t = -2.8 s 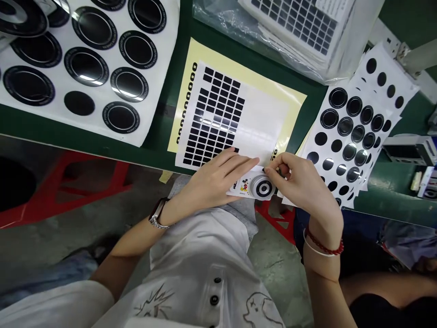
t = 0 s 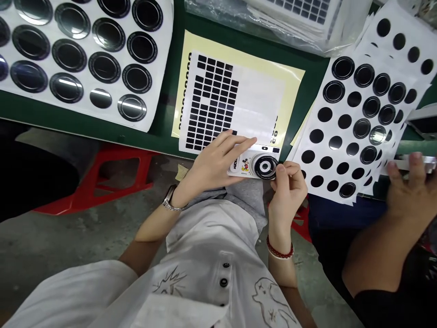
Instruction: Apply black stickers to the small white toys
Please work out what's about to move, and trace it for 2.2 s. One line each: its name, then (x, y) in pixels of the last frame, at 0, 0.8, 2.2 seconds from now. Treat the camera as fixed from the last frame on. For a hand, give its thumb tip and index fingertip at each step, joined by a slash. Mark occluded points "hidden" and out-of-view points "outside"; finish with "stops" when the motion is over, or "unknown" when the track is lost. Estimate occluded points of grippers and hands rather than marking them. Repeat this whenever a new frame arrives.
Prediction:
left hand: (250, 171)/(258, 141) (250, 171)/(258, 140) (252, 169)/(263, 132)

